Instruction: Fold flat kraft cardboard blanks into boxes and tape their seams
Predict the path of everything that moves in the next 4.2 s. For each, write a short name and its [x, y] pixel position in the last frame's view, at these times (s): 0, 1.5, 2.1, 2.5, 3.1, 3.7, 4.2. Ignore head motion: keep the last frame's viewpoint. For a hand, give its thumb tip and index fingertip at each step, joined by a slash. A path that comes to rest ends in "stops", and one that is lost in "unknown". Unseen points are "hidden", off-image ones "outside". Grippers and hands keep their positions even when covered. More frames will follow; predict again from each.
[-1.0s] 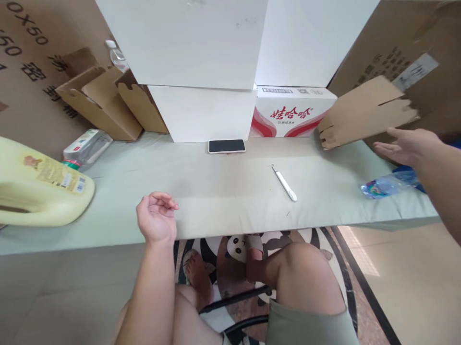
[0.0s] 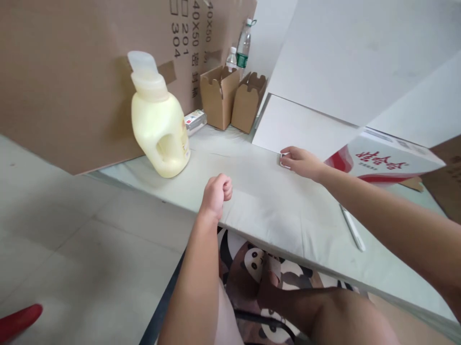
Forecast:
kraft cardboard box: [249, 103] [303, 202] [304, 210] [300, 211] [297, 210] [284, 187] [293, 189]
left hand: [231, 179]/[218, 191] [264, 176]/[262, 166] [284, 178]/[273, 182] [285, 185]/[279, 173] [281, 184]/[288, 183] [257, 176]/[259, 177] [283, 189]/[282, 210]

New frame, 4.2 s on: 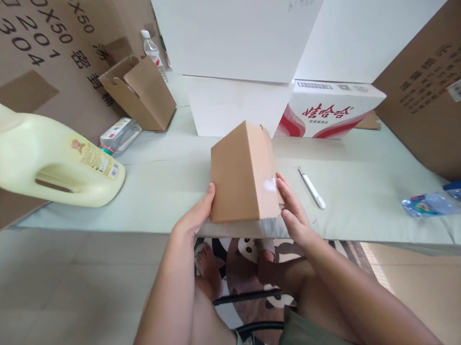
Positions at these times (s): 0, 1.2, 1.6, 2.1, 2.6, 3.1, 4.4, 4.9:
kraft cardboard box: [243, 174] [238, 196] stops
white utility knife: [313, 189] [290, 183] [293, 185] [291, 194] [327, 225] [300, 234] [297, 237] [298, 237]
left hand: [215, 184]/[229, 203] [214, 182]/[212, 168] [214, 182]/[212, 169] [215, 182]/[213, 168] stops
right hand: [282, 210]/[276, 181] [285, 196]/[283, 189] [290, 188]/[287, 176] [297, 186]/[296, 180] [299, 211]/[295, 205] [271, 222]/[270, 217] [271, 222]/[267, 218] [271, 224]/[273, 220]

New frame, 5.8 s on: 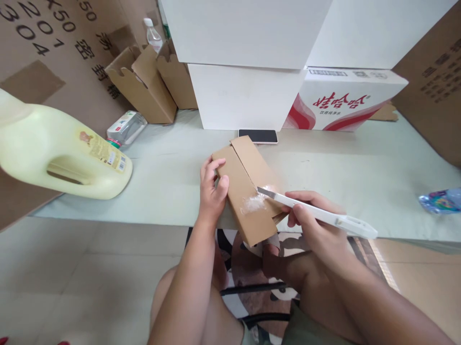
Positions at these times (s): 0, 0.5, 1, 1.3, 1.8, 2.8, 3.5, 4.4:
kraft cardboard box: [248, 190] [247, 190] [246, 189] [247, 190] [248, 189] [250, 189] [250, 190] [262, 174]
white utility knife: [321, 214] [301, 226] [310, 234] [323, 211] [313, 227] [320, 225] [306, 181] hidden
left hand: [225, 174]/[225, 162] [226, 175]/[226, 163] [224, 175]/[224, 163] [224, 175]/[223, 163] [225, 175]/[224, 163] [227, 175]/[227, 164] [222, 176]/[221, 164] [216, 173]/[212, 166]
right hand: [291, 204]/[282, 200] [277, 209]/[271, 205] [285, 215]/[280, 210] [298, 200]/[290, 200] [286, 214]/[284, 213] [295, 215]/[286, 214] [297, 178]/[299, 173] [319, 195]/[291, 172]

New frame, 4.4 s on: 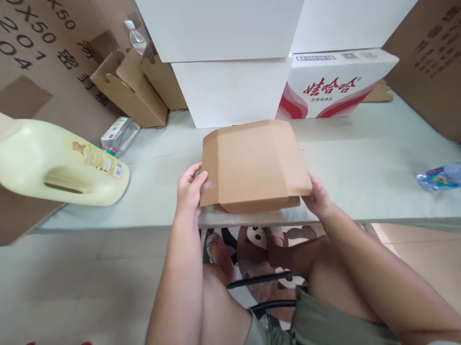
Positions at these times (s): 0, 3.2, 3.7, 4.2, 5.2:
kraft cardboard box: [254, 168] [260, 207] [230, 173] [235, 161] outside
left hand: [208, 170]/[205, 165] [227, 187]/[235, 198] unknown
right hand: [310, 183]/[283, 163] [303, 169]/[301, 172] [297, 163]/[294, 158] [305, 163]/[299, 162] [435, 120]/[435, 117]

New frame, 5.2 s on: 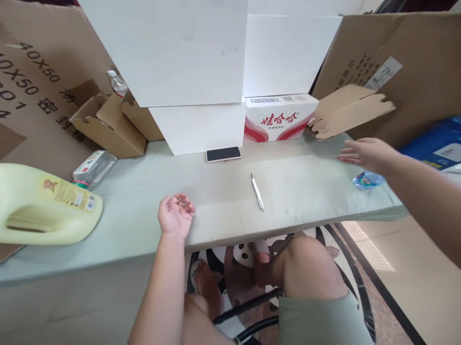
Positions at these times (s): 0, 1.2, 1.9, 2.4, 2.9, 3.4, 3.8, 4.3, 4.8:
kraft cardboard box: [351, 111] hidden [314, 125] stops
kraft cardboard box: [143, 117] [145, 141] [219, 206] [216, 201] [225, 207] [204, 195] [218, 181] [235, 197] [215, 214]
left hand: [171, 194]/[180, 196] [122, 209]/[130, 208] [143, 203]/[145, 199] [159, 195]/[175, 197] [190, 189]/[189, 183] [157, 196]/[159, 188] [187, 194]/[202, 199] [229, 223]/[225, 243] [185, 196]/[179, 188]
right hand: [343, 145]/[344, 142] [136, 157]/[135, 144] [237, 214]/[226, 200] [247, 202]/[254, 186] [252, 211]/[241, 202] [250, 209]/[248, 185] [252, 220]/[252, 186] [265, 207]/[255, 202] [247, 226]/[234, 221]

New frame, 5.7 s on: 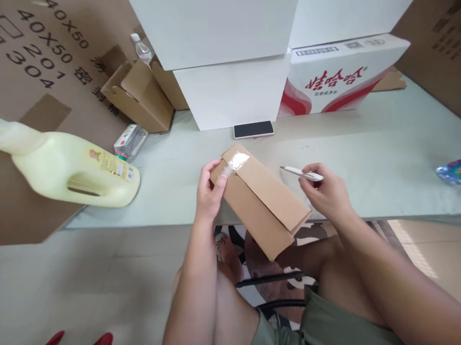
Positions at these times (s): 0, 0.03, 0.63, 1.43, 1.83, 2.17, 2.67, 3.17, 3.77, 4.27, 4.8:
kraft cardboard box: [261, 201] [261, 201] [266, 197] [267, 197] [267, 195] [265, 193] [265, 194] [268, 194] [245, 196] [250, 179] [252, 170]
white utility knife: [303, 173] [308, 172] [275, 195] [269, 196] [271, 198] [270, 195] [275, 197] [290, 215] [292, 169] hidden hidden
left hand: [225, 174]/[219, 163] [226, 174]/[220, 163] [238, 174]/[234, 163] [238, 173]/[235, 163] [237, 173]/[235, 163] [238, 172]/[234, 163] [237, 172]/[234, 163] [237, 171]/[232, 163] [205, 163]/[203, 161] [213, 170]/[214, 171] [212, 176]/[212, 166]
right hand: [298, 181]/[302, 176] [303, 178]/[307, 175] [275, 208]/[270, 205] [277, 205]/[263, 201] [278, 204]/[265, 202] [273, 200]/[260, 197] [279, 204]/[265, 201] [295, 225]/[278, 225] [289, 185]/[286, 172] [298, 201]/[281, 180] [280, 194]/[289, 195]

